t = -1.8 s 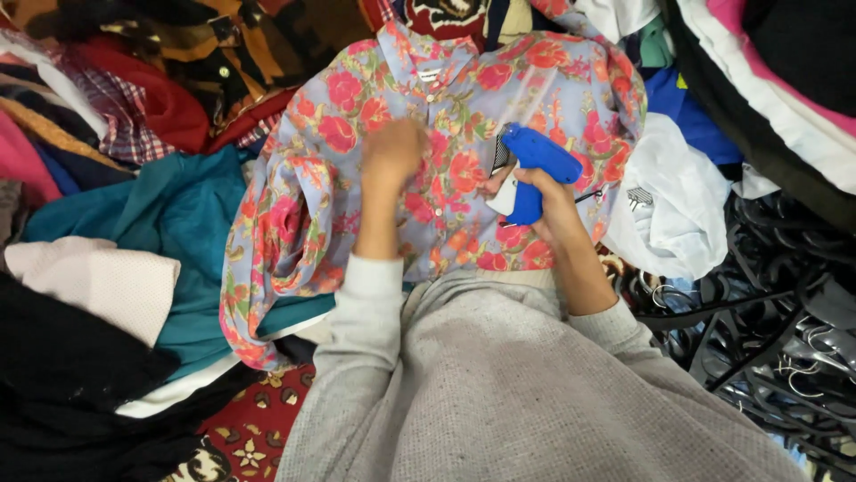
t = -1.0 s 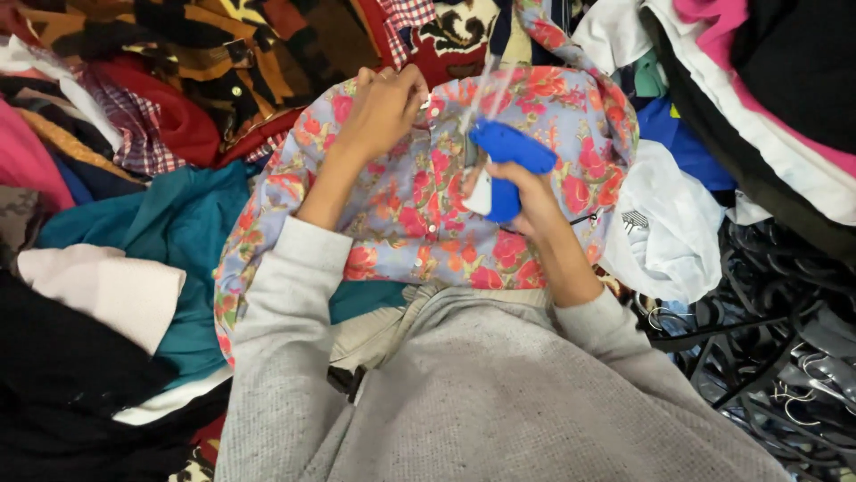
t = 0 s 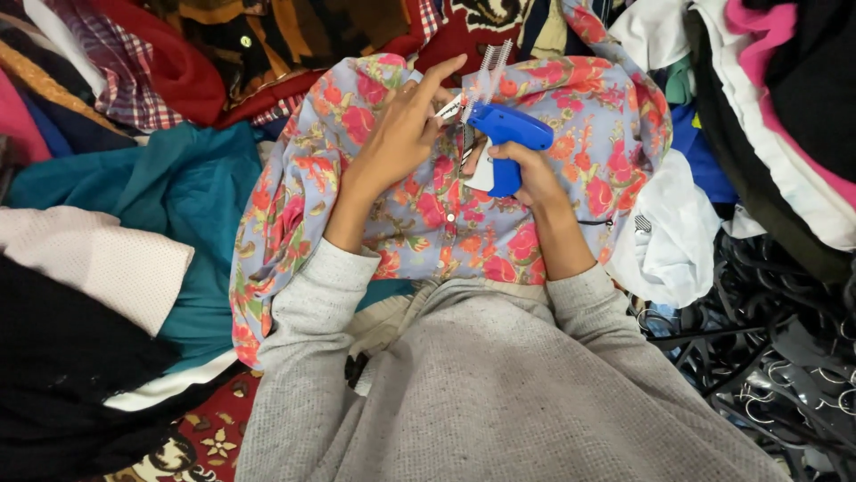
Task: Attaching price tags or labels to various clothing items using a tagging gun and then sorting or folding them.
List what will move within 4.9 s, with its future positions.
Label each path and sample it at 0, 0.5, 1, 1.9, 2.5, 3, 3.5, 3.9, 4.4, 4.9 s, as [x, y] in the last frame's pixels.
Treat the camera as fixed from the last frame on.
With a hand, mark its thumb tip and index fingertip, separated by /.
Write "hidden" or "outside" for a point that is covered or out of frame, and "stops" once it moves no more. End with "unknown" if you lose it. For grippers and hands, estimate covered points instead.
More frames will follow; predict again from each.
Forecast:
lavender floral blouse: [452, 191] [450, 193] [448, 195] [447, 199] [445, 197] [445, 197] [445, 195] [449, 190] [481, 183] [490, 188]
blue tagging gun: [507, 137] [502, 138] [504, 139] [507, 141] [502, 147] [494, 142] [501, 162] [557, 159] [753, 228] [694, 245]
black and white striped tag: [467, 139] [461, 145] [463, 139] [463, 146] [461, 149] [439, 141] [412, 102] [420, 106] [440, 107] [449, 114]
left hand: [427, 122]/[456, 59] [429, 135]/[461, 60] [442, 137]/[466, 64] [463, 128]/[456, 58] [464, 130]/[449, 63] [441, 119]/[432, 51] [413, 90]/[411, 54] [419, 95]/[415, 54] [435, 96]/[441, 60] [449, 97]/[455, 67]
right hand: [496, 150]/[477, 134] [493, 153]/[473, 135] [491, 150]/[473, 148] [496, 153]/[476, 155] [485, 142]/[481, 158] [478, 138]/[464, 147] [483, 165]/[471, 170] [534, 179]/[526, 157] [718, 236]/[765, 240] [676, 249]/[714, 256]

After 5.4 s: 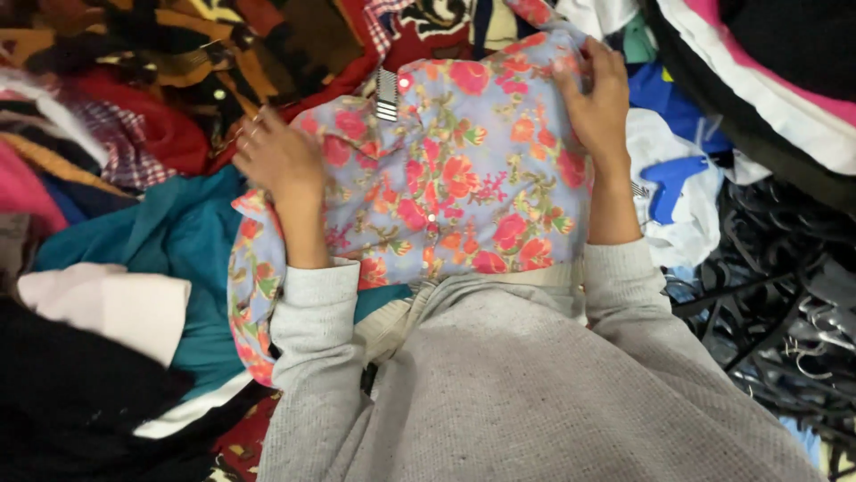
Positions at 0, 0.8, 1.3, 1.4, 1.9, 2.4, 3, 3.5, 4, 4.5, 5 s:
lavender floral blouse: [428, 177] [332, 18] [334, 15] [330, 17] [325, 33] [414, 119] [393, 57] [459, 10] [402, 22] [212, 80] [165, 16]
left hand: [307, 136]/[275, 116] [192, 27]/outside [261, 119]/[181, 109] [244, 116]/[182, 96] [221, 126]/[221, 117] [362, 232]/[375, 211] [299, 132]/[281, 132] outside [162, 34]/[196, 31] outside unknown
right hand: [558, 76]/[581, 48] outside [483, 13]/[508, 14] [482, 16]/[511, 8] outside [599, 20]/[578, 2] outside outside outside outside unknown

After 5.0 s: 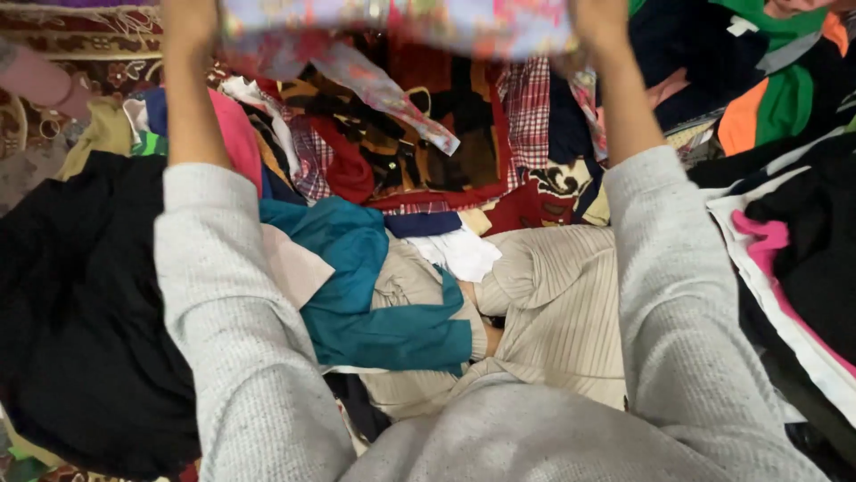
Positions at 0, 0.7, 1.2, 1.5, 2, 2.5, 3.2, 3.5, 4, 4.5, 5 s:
lavender floral blouse: [404, 145] [390, 97] [421, 145] stops
black knit garment: [91, 308] [91, 308] [91, 308] [91, 325] [273, 317] [362, 321] [611, 387] [587, 345] [592, 343] [617, 342] [614, 337]

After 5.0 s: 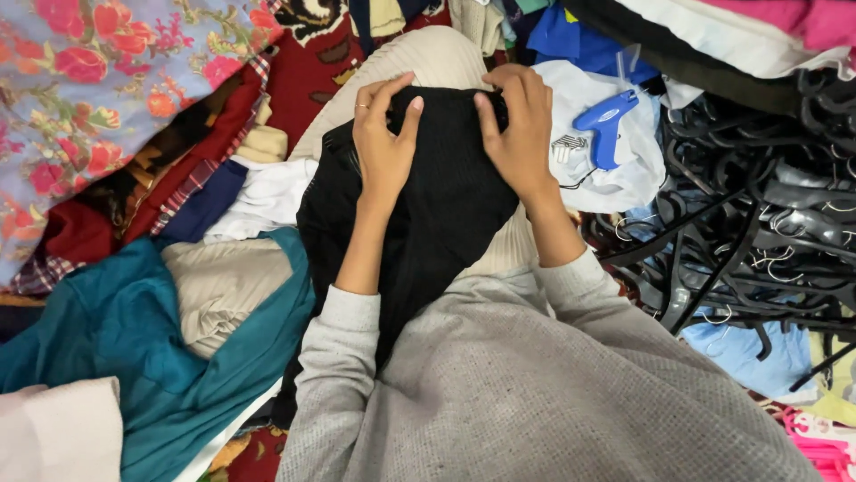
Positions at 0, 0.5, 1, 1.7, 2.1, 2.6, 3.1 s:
black knit garment: [425, 201] [427, 198] [415, 204] [420, 189] [416, 194] [419, 201] [410, 218]
black and white striped tag: hidden hidden hidden [567, 143] [572, 145] [563, 100] [424, 130]
left hand: [420, 103]/[411, 77] [413, 93]/[398, 90] [470, 117]/[477, 80] [471, 108]/[478, 80] [471, 111]/[477, 80] [374, 108]/[383, 118] [399, 114]/[388, 97]
right hand: [477, 98]/[484, 78] [481, 107]/[478, 90] [489, 105]/[485, 81] [555, 156]/[578, 134] [578, 155]/[583, 143] [570, 119]/[591, 114] [435, 144]/[429, 126]

